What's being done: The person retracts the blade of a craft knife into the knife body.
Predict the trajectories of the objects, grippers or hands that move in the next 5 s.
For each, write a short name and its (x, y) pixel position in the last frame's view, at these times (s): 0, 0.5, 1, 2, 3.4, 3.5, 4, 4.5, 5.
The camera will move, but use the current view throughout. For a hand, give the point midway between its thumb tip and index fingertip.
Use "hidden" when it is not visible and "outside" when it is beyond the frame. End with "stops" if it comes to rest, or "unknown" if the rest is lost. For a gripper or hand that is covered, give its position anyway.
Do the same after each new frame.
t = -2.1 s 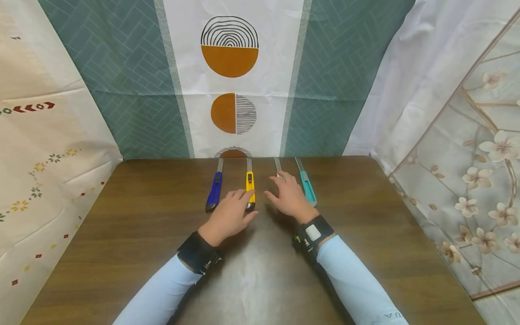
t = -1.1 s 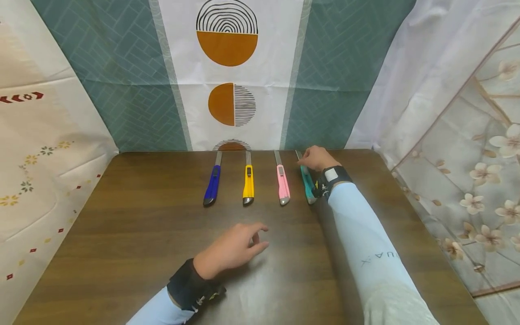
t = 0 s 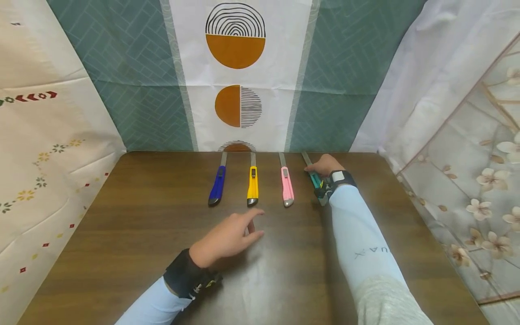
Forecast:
teal craft knife: (315, 181) (305, 179) (277, 194) (262, 216) (259, 216) (258, 216) (261, 215) (264, 216) (265, 215)
left hand: (261, 225) (260, 219) (264, 222) (263, 245) stops
right hand: (309, 173) (299, 164) (276, 177) (257, 194) stops

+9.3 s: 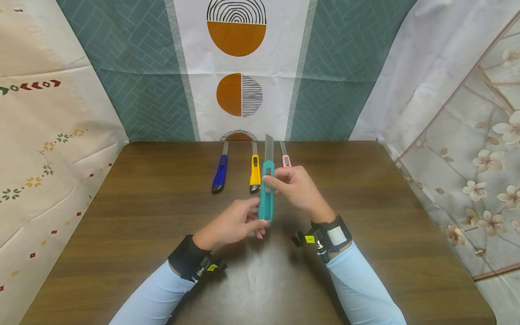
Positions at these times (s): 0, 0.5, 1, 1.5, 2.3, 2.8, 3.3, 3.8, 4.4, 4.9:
left hand: (267, 220) (268, 213) (267, 210) (267, 210) (266, 208) (265, 206) stops

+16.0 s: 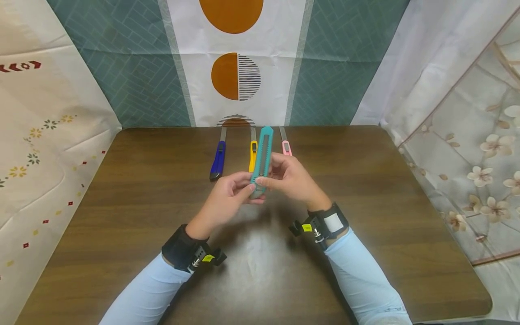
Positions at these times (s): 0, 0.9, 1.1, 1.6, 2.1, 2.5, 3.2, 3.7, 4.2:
teal craft knife: (262, 162) (259, 162) (251, 161) (240, 161) (237, 158) (237, 159) (239, 158) (252, 157) (255, 160)
left hand: (258, 183) (252, 179) (247, 177) (246, 177) (242, 174) (242, 173) (243, 174) (250, 179) (253, 185)
right hand: (255, 175) (254, 177) (250, 180) (241, 177) (239, 170) (239, 168) (241, 171) (252, 162) (252, 164)

